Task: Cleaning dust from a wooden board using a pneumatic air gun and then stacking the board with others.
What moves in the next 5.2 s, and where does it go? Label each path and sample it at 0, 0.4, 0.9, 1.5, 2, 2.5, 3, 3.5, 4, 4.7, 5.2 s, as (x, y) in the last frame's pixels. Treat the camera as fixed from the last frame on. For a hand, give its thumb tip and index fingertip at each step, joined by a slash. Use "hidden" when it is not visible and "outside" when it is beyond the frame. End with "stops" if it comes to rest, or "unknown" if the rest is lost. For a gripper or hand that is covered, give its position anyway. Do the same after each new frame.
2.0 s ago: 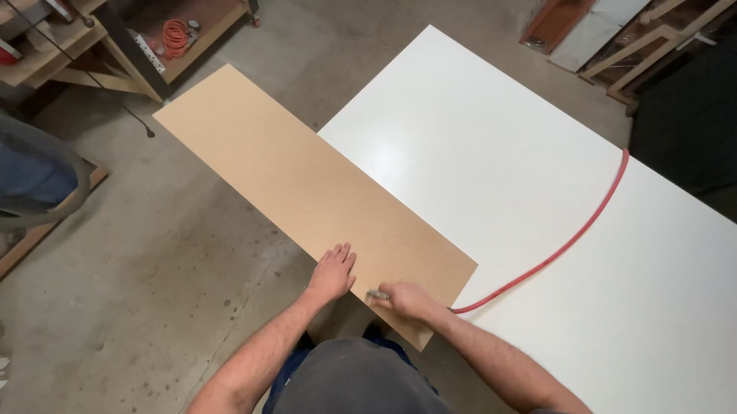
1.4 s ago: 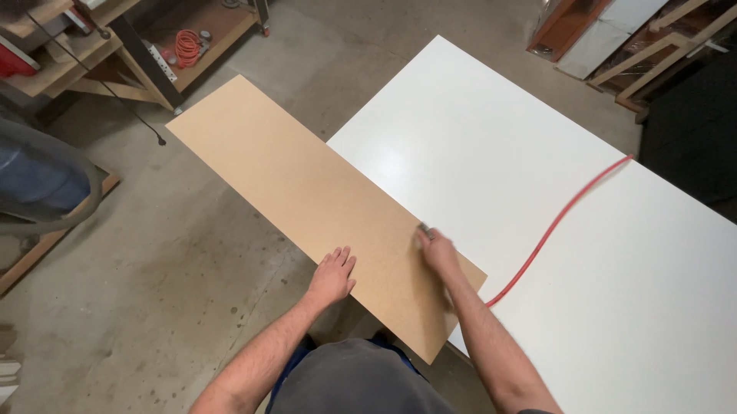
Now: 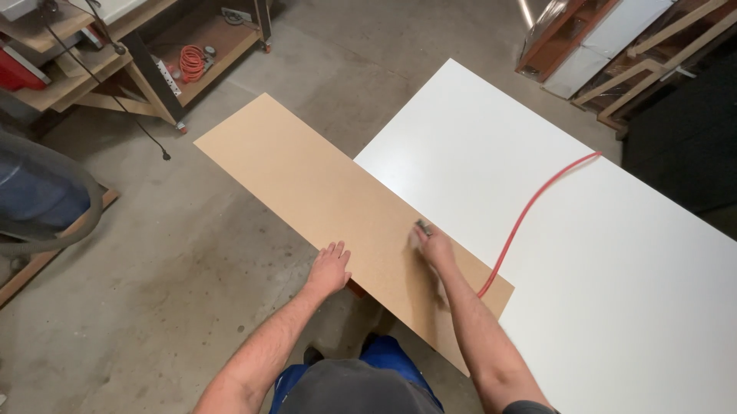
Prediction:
metal air gun with red hose: (425, 229) (419, 216) (357, 265) (385, 196) (334, 233) (360, 176) (310, 211) (325, 161) (288, 178) (266, 162) (243, 159)
left hand: (350, 273)/(348, 252) (346, 262)/(343, 241) (334, 250)/(331, 229) (323, 238)/(323, 218) (313, 231)/(315, 211) (298, 223)/(297, 205) (288, 210)/(289, 192) (274, 199)/(275, 181) (264, 190)/(264, 172) (242, 174)/(241, 158) (227, 168)/(226, 154)
right hand: (412, 227)/(422, 232) (406, 216)/(415, 224) (349, 270)/(358, 268) (374, 192)/(384, 200) (323, 236)/(334, 238) (347, 176)/(358, 183) (301, 214)/(312, 215) (314, 160)/(325, 166) (280, 177)/(291, 181) (258, 163)/(269, 166) (241, 152)/(253, 156)

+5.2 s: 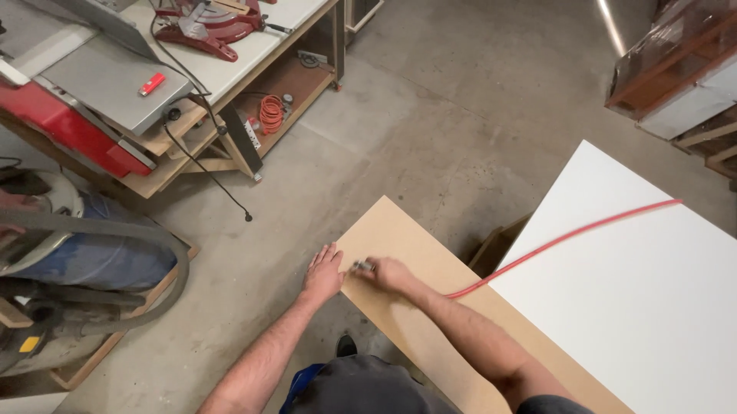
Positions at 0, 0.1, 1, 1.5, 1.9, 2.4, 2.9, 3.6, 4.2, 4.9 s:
metal air gun with red hose: (364, 267) (408, 220) (347, 257) (431, 328) (564, 398) outside outside outside outside outside
left hand: (344, 273)/(340, 253) (341, 273)/(338, 253) (324, 255)/(326, 242) (386, 300)/(376, 274) (456, 370)/(442, 334) outside/(486, 413) outside outside outside outside
right hand: (363, 262)/(372, 260) (395, 219)/(404, 227) (340, 260)/(349, 258) (411, 328)/(424, 325) (525, 385)/(525, 377) outside outside outside outside outside

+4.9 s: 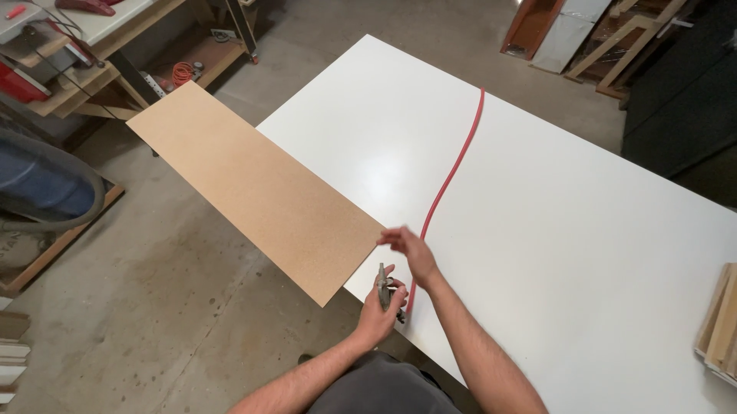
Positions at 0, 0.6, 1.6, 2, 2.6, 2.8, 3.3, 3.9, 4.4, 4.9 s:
long tan wooden board: (257, 190) (257, 190) (248, 182) (256, 135) (317, 126) (321, 123) (323, 130) (309, 123) stops
metal air gun with red hose: (383, 290) (440, 323) (456, 329) (456, 329) (456, 329) (456, 329) (456, 329) (456, 329) (447, 361) (389, 314)
left hand: (402, 288)/(396, 268) (333, 307)/(332, 319) (251, 225)/(242, 234) (286, 156)/(279, 166) (283, 226)/(278, 238) (261, 237)/(258, 248) (245, 252)/(242, 265) (213, 276)/(209, 291) (241, 274)/(234, 286) (312, 278)/(309, 257)
right hand: (404, 226)/(381, 234) (470, 337)/(466, 328) (362, 277)/(356, 262) (385, 240)/(384, 235) (418, 187)/(420, 200) (422, 182)/(424, 191) (422, 185)/(427, 195) (427, 204)/(438, 208) (500, 390)/(483, 345) (406, 319)/(402, 298)

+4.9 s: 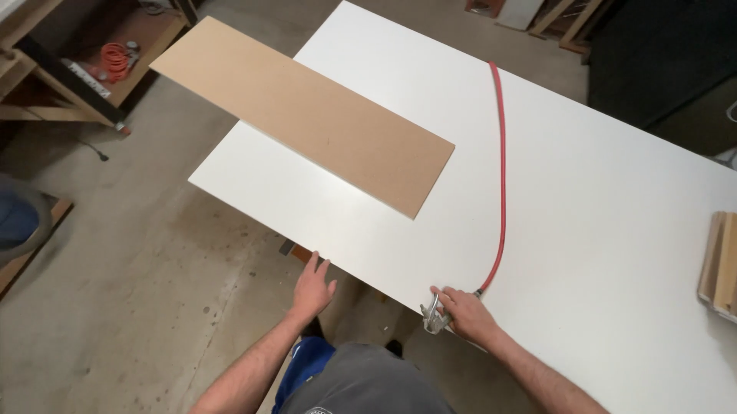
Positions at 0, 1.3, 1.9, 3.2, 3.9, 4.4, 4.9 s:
long tan wooden board: (307, 115) (307, 115) (290, 100) (256, 175) (257, 176) stops
metal air gun with red hose: (438, 314) (291, 222) (384, 188) (387, 278) (433, 238) (391, 253) (362, 241)
left hand: (334, 282)/(327, 260) (324, 248)/(311, 227) (232, 124)/(221, 130) (237, 218)/(245, 225) (318, 252)/(320, 262) (327, 258)/(324, 267) (319, 253)/(320, 261)
right hand: (439, 309)/(432, 289) (299, 233)/(301, 221) (398, 222)/(412, 204) (392, 302)/(391, 285) (420, 248)/(432, 257) (390, 261)/(394, 262) (361, 251)/(366, 253)

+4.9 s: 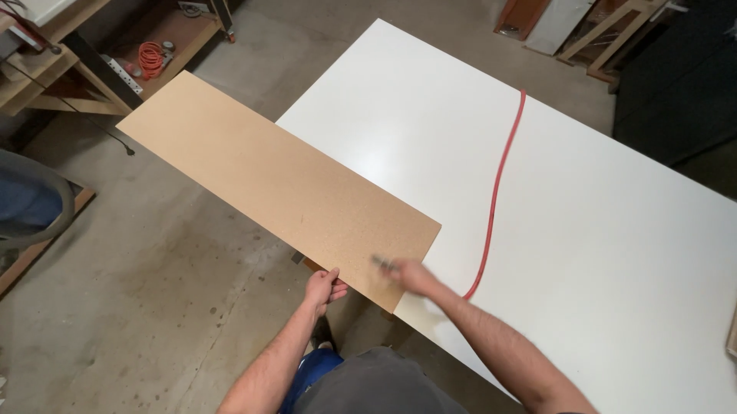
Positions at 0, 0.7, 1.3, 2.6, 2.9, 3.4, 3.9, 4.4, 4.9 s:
metal air gun with red hose: (386, 266) (408, 239) (374, 276) (325, 241) (318, 225) (331, 172) (277, 214) (308, 147) (244, 185)
left hand: (336, 268)/(335, 276) (327, 263)/(326, 276) (336, 265)/(325, 242) (294, 237)/(287, 215) (289, 233)/(284, 211) (277, 227)/(269, 207) (263, 214)/(256, 195) (243, 199)/(240, 180) (234, 193)/(233, 177)
right hand: (381, 272)/(385, 274) (408, 258)/(411, 257) (371, 283)/(382, 285) (327, 249)/(335, 246) (318, 229)/(327, 230) (317, 176)/(332, 190) (271, 221)/(290, 224) (295, 147)/(306, 166) (236, 188)/(256, 196)

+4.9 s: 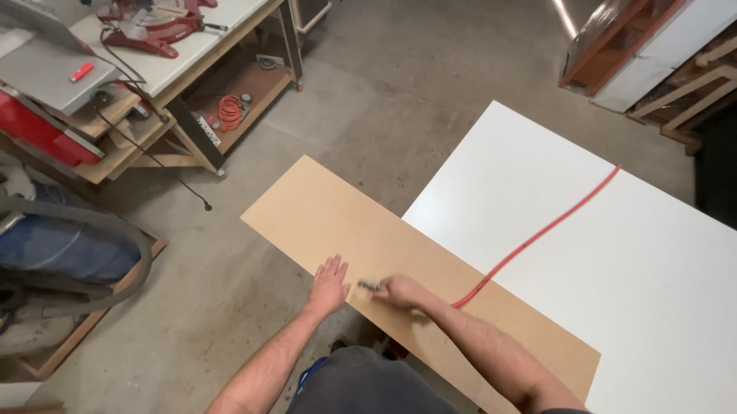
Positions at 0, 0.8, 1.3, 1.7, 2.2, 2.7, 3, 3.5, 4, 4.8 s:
metal air gun with red hose: (373, 286) (392, 212) (327, 242) (334, 198) (288, 230) (321, 167) (292, 192) (354, 307) (470, 410) outside
left hand: (349, 285)/(346, 264) (323, 260)/(319, 242) (301, 244)/(299, 226) (287, 234)/(285, 216) (275, 230)/(273, 213) (261, 236)/(260, 222) (251, 223)/(248, 220) (304, 256)/(306, 262) (361, 309)/(362, 315) (379, 408)/outside
right hand: (368, 293)/(382, 296) (382, 216)/(393, 232) (322, 246)/(334, 250) (327, 210)/(339, 218) (285, 236)/(297, 237) (308, 168)/(321, 181) (284, 200)/(295, 205) (347, 315)/(364, 309) outside outside

